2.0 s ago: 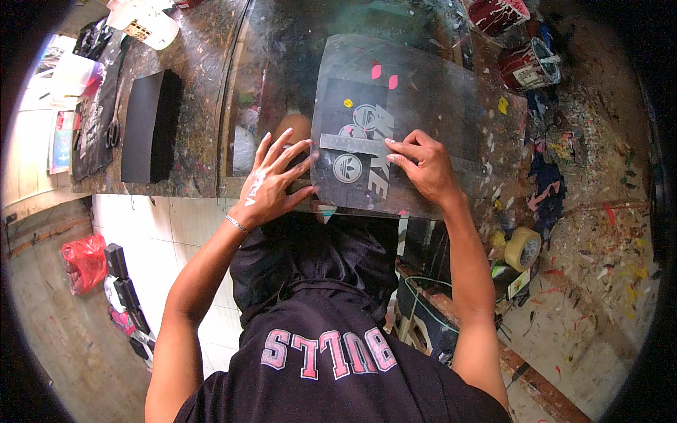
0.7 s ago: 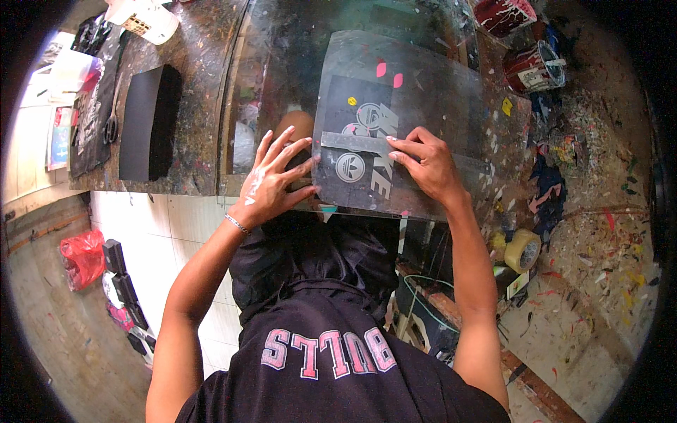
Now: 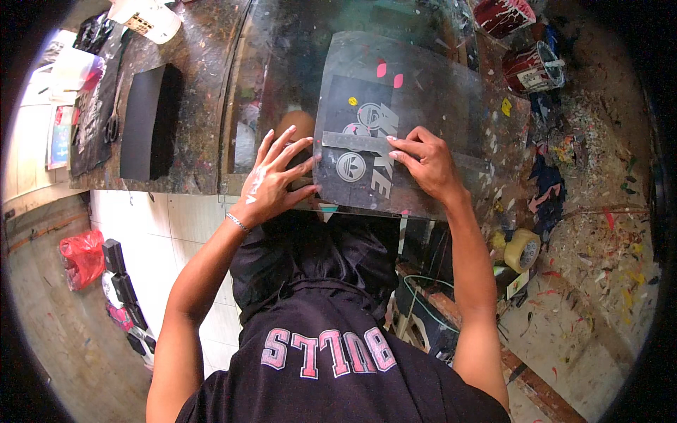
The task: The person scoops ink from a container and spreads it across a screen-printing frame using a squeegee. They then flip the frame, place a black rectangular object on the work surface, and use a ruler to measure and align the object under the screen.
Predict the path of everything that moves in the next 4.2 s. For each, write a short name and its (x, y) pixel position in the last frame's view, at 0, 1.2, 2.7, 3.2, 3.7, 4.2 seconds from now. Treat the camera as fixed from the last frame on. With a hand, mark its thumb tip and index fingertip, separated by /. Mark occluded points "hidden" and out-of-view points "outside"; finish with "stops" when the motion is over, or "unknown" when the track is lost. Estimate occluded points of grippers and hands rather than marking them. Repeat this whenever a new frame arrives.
metal ruler: (360, 143) (470, 170) (468, 173) stops
left hand: (315, 188)/(318, 160) (307, 162)/(315, 127) unknown
right hand: (394, 156)/(390, 139) (464, 206)/(471, 195) (467, 211)/(476, 199) (465, 212)/(474, 201) (462, 213)/(471, 202) (460, 213)/(468, 202)

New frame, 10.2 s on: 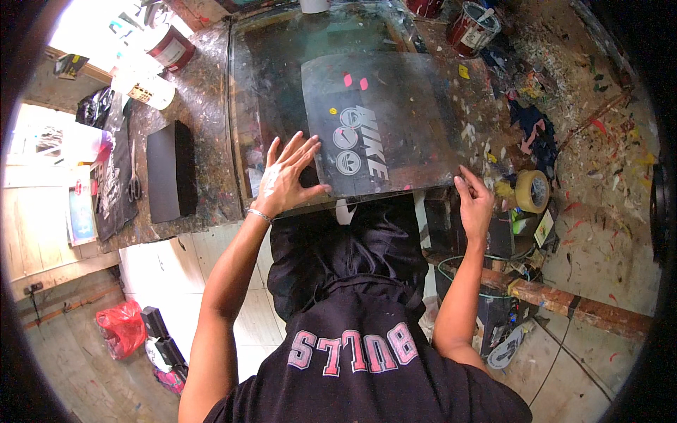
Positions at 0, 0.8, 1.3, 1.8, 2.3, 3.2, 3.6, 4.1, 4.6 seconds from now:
metal ruler: (449, 142) (448, 146) (448, 143) (447, 144) (447, 144) (446, 142) (446, 142) (446, 143) (468, 130)
right hand: (457, 177)/(463, 165) (456, 182)/(461, 172) (455, 180)/(460, 170) (455, 180)/(459, 170) (454, 180)/(459, 170) (453, 178)/(457, 168) (453, 179)/(457, 169) (453, 180)/(458, 170) (474, 153)/(484, 140)

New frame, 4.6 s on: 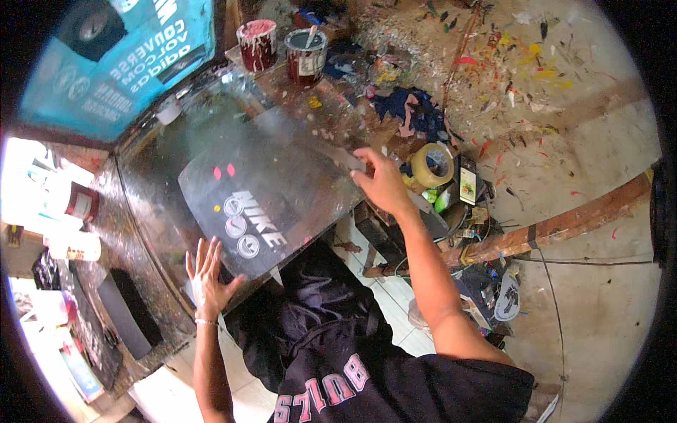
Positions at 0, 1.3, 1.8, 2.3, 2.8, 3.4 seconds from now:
clear plastic film with Nike logo print: (264, 196) (281, 170) (296, 144) (324, 138) (329, 129) (343, 127)
metal ruler: (336, 154) (301, 137) (355, 141) (409, 147) (383, 192) (376, 189)
right hand: (353, 172)/(357, 154) (300, 166)/(310, 154) (321, 148)/(324, 148) (412, 177)/(414, 168) (392, 205)/(393, 185) (384, 201)/(388, 189)

